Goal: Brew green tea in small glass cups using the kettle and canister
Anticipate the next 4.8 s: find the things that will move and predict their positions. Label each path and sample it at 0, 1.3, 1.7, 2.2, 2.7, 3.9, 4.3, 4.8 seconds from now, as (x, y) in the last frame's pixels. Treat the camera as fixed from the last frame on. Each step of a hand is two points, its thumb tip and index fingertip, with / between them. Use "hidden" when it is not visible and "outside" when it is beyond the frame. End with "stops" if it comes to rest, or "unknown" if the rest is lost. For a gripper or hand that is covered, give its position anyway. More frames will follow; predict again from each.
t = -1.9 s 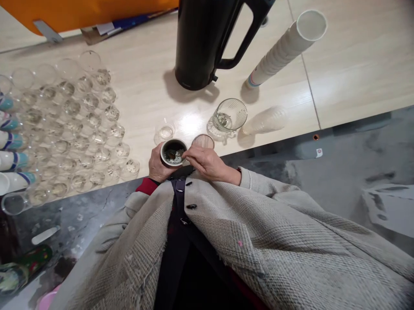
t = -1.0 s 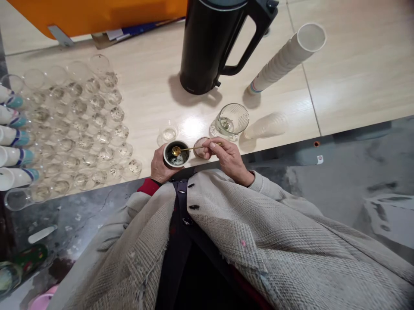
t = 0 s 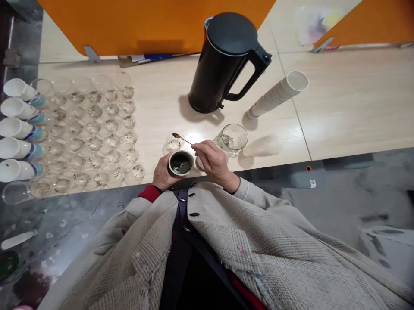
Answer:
round tea canister: (180, 164) (179, 163) (179, 163) (179, 162) (179, 163) (176, 167) (177, 167) (190, 138)
round wooden lid: (201, 164) (201, 164) (201, 164) (201, 164) (201, 164) (180, 165) (179, 164) (202, 135)
long gold spoon: (187, 141) (246, 141) (247, 134) (249, 137) (233, 145) stops
right hand: (198, 150)/(189, 149) (244, 141)/(237, 144) (249, 134)/(244, 138) (248, 139)/(243, 140) (238, 162)/(241, 159) (172, 177)/(174, 153) (172, 178)/(172, 154) (191, 147)/(200, 112)

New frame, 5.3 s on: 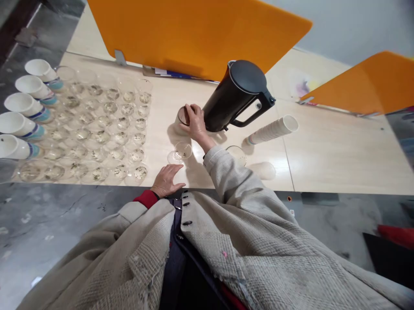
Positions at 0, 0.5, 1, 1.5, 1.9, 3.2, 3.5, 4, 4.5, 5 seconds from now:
black electric kettle: (233, 96) (233, 96) (231, 97) (231, 104) (231, 102) (238, 179) (221, 184) (214, 181) (211, 178) (209, 177)
left hand: (185, 184)/(184, 167) (184, 183)/(183, 167) (183, 181)/(183, 166) (183, 180)/(182, 166) (183, 181)/(183, 167) (192, 197)/(195, 168) (202, 202)/(206, 175) (202, 195)/(204, 177) (201, 192)/(203, 176) (201, 191)/(204, 175)
right hand: (180, 124)/(185, 105) (186, 121)/(195, 100) (261, 97)/(262, 97) (247, 106)/(243, 121) (254, 96)/(248, 112) (270, 196)/(282, 211) (244, 189)/(257, 198) (232, 174)/(243, 177) (227, 166)/(236, 168) (224, 165)/(234, 166)

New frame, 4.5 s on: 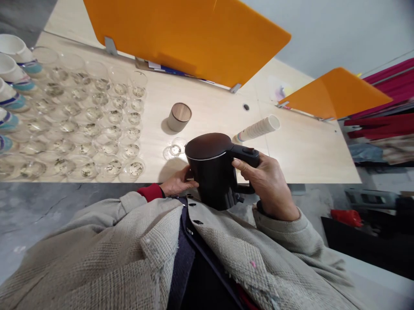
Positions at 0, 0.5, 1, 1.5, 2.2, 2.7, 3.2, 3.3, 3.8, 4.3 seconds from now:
black electric kettle: (212, 170) (210, 169) (211, 168) (210, 169) (220, 166) (284, 119) (242, 94) (235, 97) (229, 102) (232, 107)
left hand: (200, 185)/(199, 170) (199, 184)/(200, 169) (200, 183)/(200, 170) (199, 183)/(199, 169) (201, 182)/(200, 162) (172, 163)/(172, 160) (169, 164)/(170, 157) (169, 164)/(170, 157) (170, 164)/(169, 157) (170, 164)/(167, 152)
right hand: (229, 157)/(234, 159) (226, 155)/(232, 158) (229, 156)/(232, 157) (227, 155)/(232, 157) (244, 164)/(256, 174) (337, 139)/(326, 168) (278, 88)/(271, 105) (268, 89)/(263, 103) (251, 101)/(253, 108) (256, 116)/(275, 105)

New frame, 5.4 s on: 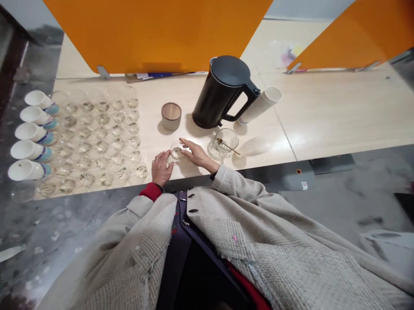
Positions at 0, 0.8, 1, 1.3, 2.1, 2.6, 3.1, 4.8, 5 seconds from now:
left hand: (172, 162)/(169, 151) (167, 158)/(163, 148) (167, 159)/(163, 148) (168, 159)/(164, 148) (168, 159)/(164, 149) (169, 160)/(165, 149) (164, 162)/(161, 152) unknown
right hand: (180, 150)/(177, 138) (187, 156)/(190, 143) stops

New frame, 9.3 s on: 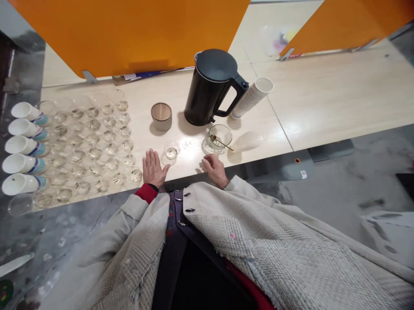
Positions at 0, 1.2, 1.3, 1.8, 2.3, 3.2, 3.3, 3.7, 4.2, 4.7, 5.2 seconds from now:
long gold spoon: (222, 144) (187, 146) (181, 150) (177, 155) (176, 155) (178, 155) (177, 158) (200, 143) (221, 143) stops
right hand: (202, 158)/(202, 159) (200, 148)/(194, 150) (188, 150)/(184, 153) (179, 152)/(178, 158) (178, 154)/(176, 158) (180, 156)/(176, 159) (179, 157)/(176, 160) (219, 143)/(212, 146) (228, 144)/(223, 145) (231, 153)/(236, 145) (179, 164)/(182, 147)

